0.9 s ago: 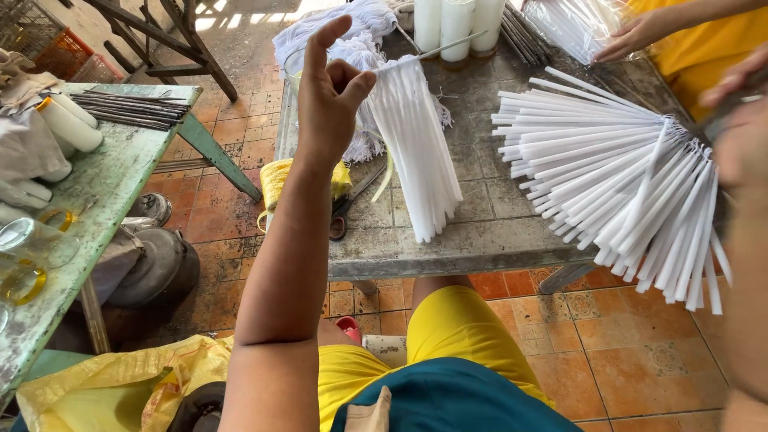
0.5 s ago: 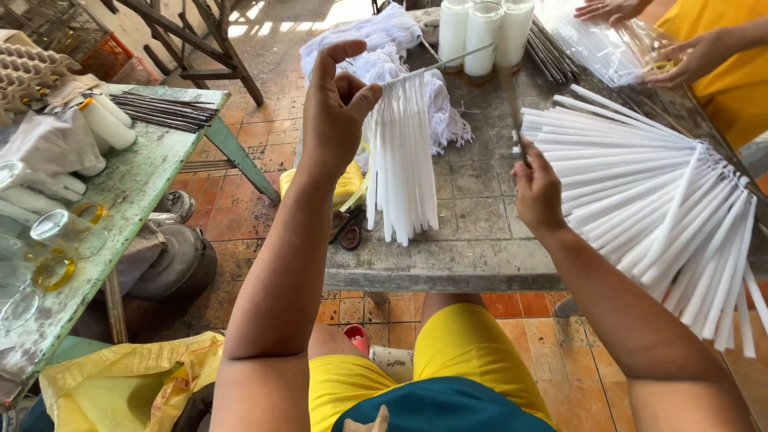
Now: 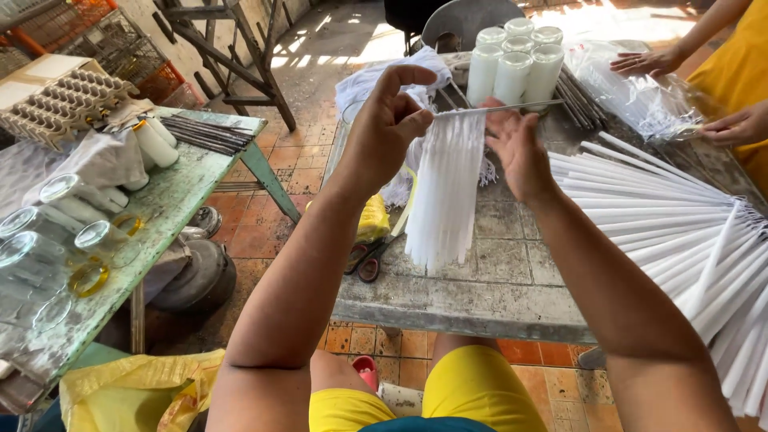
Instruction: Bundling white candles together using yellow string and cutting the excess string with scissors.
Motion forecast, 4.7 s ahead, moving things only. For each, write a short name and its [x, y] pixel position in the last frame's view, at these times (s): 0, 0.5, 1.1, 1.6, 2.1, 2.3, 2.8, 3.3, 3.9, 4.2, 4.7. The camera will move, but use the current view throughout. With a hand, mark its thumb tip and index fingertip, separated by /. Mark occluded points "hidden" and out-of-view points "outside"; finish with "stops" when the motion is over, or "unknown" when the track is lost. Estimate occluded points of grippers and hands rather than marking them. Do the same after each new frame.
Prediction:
small bunch of white taper candles: [446, 186] [506, 225] [512, 257] [507, 218] [504, 229] [514, 217] [506, 230] [511, 231] [506, 234] stops
thin metal rod: [492, 109] [545, 159] [576, 175] [604, 189] [484, 248] [452, 264] [396, 292] [397, 297] [400, 315] stops
strip of yellow string: [406, 209] [462, 226] [474, 112] [484, 121] [602, 176] [603, 170] [598, 168] [587, 159] [537, 104] stops
left hand: [428, 117]/[434, 83] [484, 125]/[508, 104] [621, 196]/[634, 172] [720, 239]/outside outside [513, 278]/[515, 253] [416, 258]/[433, 259] [484, 146]/[494, 133] [562, 67]/[539, 83] [565, 61]/[558, 54] [578, 59]/[574, 53]
right hand: [525, 124]/[486, 110] [492, 146]/[483, 144] [520, 151]/[535, 168] [499, 150]/[509, 115] [503, 147]/[495, 141] [511, 148]/[505, 139] [510, 151]/[508, 142] [548, 139]/[521, 131] [536, 76]/[521, 92] [553, 103]/[551, 102] [538, 111]/[547, 109]

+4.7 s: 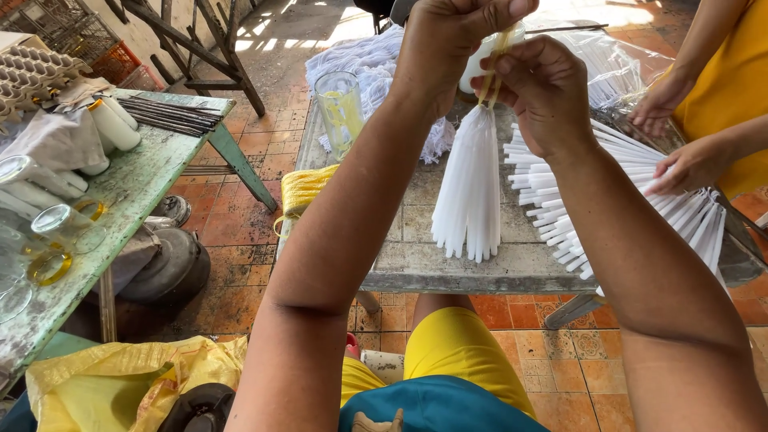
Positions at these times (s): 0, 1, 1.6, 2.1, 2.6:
strip of yellow string: [496, 62] [498, 88] [486, 92] [476, 94] [529, 62]
left hand: [529, 7]/[526, 2] [539, 27]/[548, 19] [535, 22]/[521, 52] [520, 25]/[485, 34] [531, 62]/[531, 70]

